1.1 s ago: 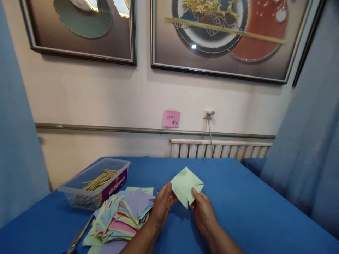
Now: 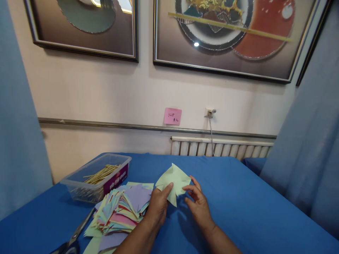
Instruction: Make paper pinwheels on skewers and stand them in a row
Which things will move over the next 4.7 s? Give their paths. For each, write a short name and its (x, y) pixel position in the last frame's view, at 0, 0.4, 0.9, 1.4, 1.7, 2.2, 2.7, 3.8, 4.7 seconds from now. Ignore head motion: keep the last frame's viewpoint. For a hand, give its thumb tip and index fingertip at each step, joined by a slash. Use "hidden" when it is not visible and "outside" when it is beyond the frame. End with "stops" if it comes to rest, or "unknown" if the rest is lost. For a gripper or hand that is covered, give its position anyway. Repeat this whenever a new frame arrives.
light green paper pinwheel: (174, 183) (177, 185) (180, 187) (179, 187) (179, 187) (179, 187) (178, 189) (182, 195) (183, 196)
left hand: (175, 183)/(176, 178) (179, 186)/(181, 182) (180, 187)/(182, 184) (179, 187)/(182, 185) (180, 188)/(183, 185) (181, 188)/(182, 188) unknown
right hand: (185, 198)/(185, 191) (183, 194)/(183, 195) (185, 193)/(186, 196) (185, 193)/(185, 196) (185, 193)/(185, 196) (184, 194)/(184, 196) (192, 195)/(190, 180) (186, 196)/(190, 199) (185, 199)/(190, 201)

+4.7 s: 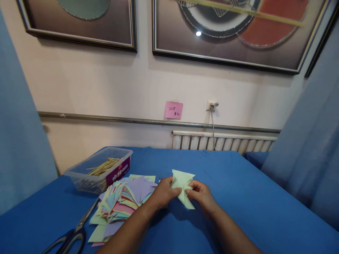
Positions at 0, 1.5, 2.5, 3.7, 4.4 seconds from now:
light green paper pinwheel: (183, 188) (184, 188) (183, 187) (186, 185) (191, 181)
left hand: (182, 191)/(184, 186) (185, 191)/(183, 186) (183, 189)/(182, 182) (183, 186)/(181, 173) (190, 189)/(188, 184)
right hand: (186, 191)/(190, 192) (186, 193)/(191, 193) (185, 193)/(190, 192) (188, 187)/(187, 178) (193, 182)/(193, 176)

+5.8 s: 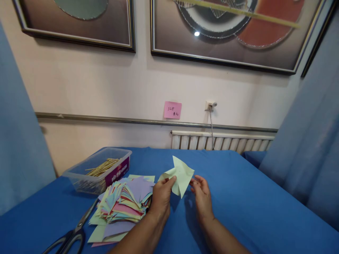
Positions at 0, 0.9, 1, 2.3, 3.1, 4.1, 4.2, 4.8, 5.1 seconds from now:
light green paper pinwheel: (179, 176) (183, 178) (183, 178) (185, 180) (189, 193) (189, 185) (189, 185) (175, 176) (180, 179)
left hand: (178, 177)/(178, 177) (183, 180)/(183, 183) (183, 181)/(184, 184) (185, 182)/(183, 187) (185, 191)/(184, 184) (188, 185)/(189, 185) (188, 184)/(189, 186) (175, 176)/(174, 177) (181, 179)/(180, 181)
right hand: (194, 181)/(194, 176) (186, 184)/(188, 188) (187, 183)/(189, 188) (186, 184)/(191, 190) (186, 189)/(188, 179) (190, 181)/(195, 179) (190, 181)/(195, 179) (184, 193)/(183, 181) (186, 185)/(186, 186)

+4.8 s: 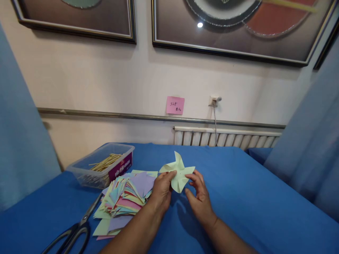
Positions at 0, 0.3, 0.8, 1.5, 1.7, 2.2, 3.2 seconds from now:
light green paper pinwheel: (178, 172) (184, 175) (187, 177) (188, 178) stops
left hand: (178, 172)/(177, 172) (184, 175)/(183, 177) (188, 178)/(188, 181) (189, 179)/(188, 182) (189, 179)/(188, 183) (190, 180)/(190, 183) (190, 180)/(188, 187)
right hand: (187, 189)/(187, 177) (190, 181)/(189, 182) (192, 179)/(194, 185) stops

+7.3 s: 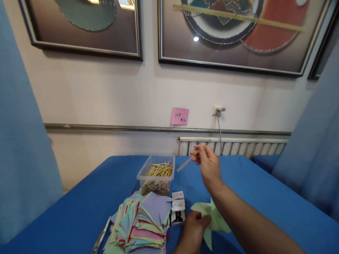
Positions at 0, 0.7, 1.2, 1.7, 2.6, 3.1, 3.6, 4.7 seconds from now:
light green paper pinwheel: (212, 218) (220, 225) (214, 253) outside (214, 251) outside outside (189, 218)
wooden skewer: (186, 163) (224, 229) (219, 233) (223, 238) hidden hidden hidden (221, 238)
left hand: (213, 217)/(214, 221) (221, 222)/(222, 222) (214, 253)/(216, 248) (214, 253)/(214, 247) (212, 250)/(215, 242) outside/(217, 249) outside/(218, 253) (190, 217)/(191, 219)
right hand: (200, 150)/(190, 148) (212, 205)/(212, 207) (206, 216)/(209, 218) (209, 219)/(212, 222) (186, 223)/(183, 221) (183, 220)/(180, 222) (185, 217)/(181, 221) (209, 206)/(213, 210)

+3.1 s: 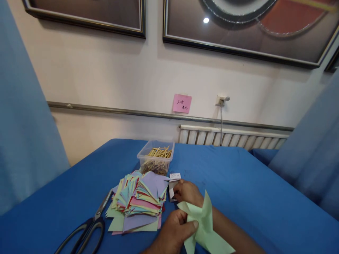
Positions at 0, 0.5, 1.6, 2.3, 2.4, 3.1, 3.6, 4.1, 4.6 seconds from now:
light green paper pinwheel: (202, 226) (203, 225) (182, 193) (170, 184) (170, 184) (180, 193) (184, 197) (192, 209) (180, 194)
wooden skewer: hidden hidden (209, 212) hidden hidden hidden (207, 205) (190, 204) (184, 199)
left hand: (200, 223)/(205, 219) (202, 225)/(205, 222) (182, 192)/(183, 194) (170, 183)/(170, 181) (171, 184)/(170, 181) (181, 191)/(181, 195) (184, 194)/(185, 199) (193, 205)/(195, 208) (181, 195)/(182, 190)
right hand: (176, 196)/(174, 198) (178, 194)/(175, 197) (201, 186)/(204, 189) (177, 189)/(176, 190) (179, 189)/(178, 190) (196, 196)/(195, 198) (197, 191)/(198, 193) (188, 186)/(192, 189) (196, 179)/(196, 185)

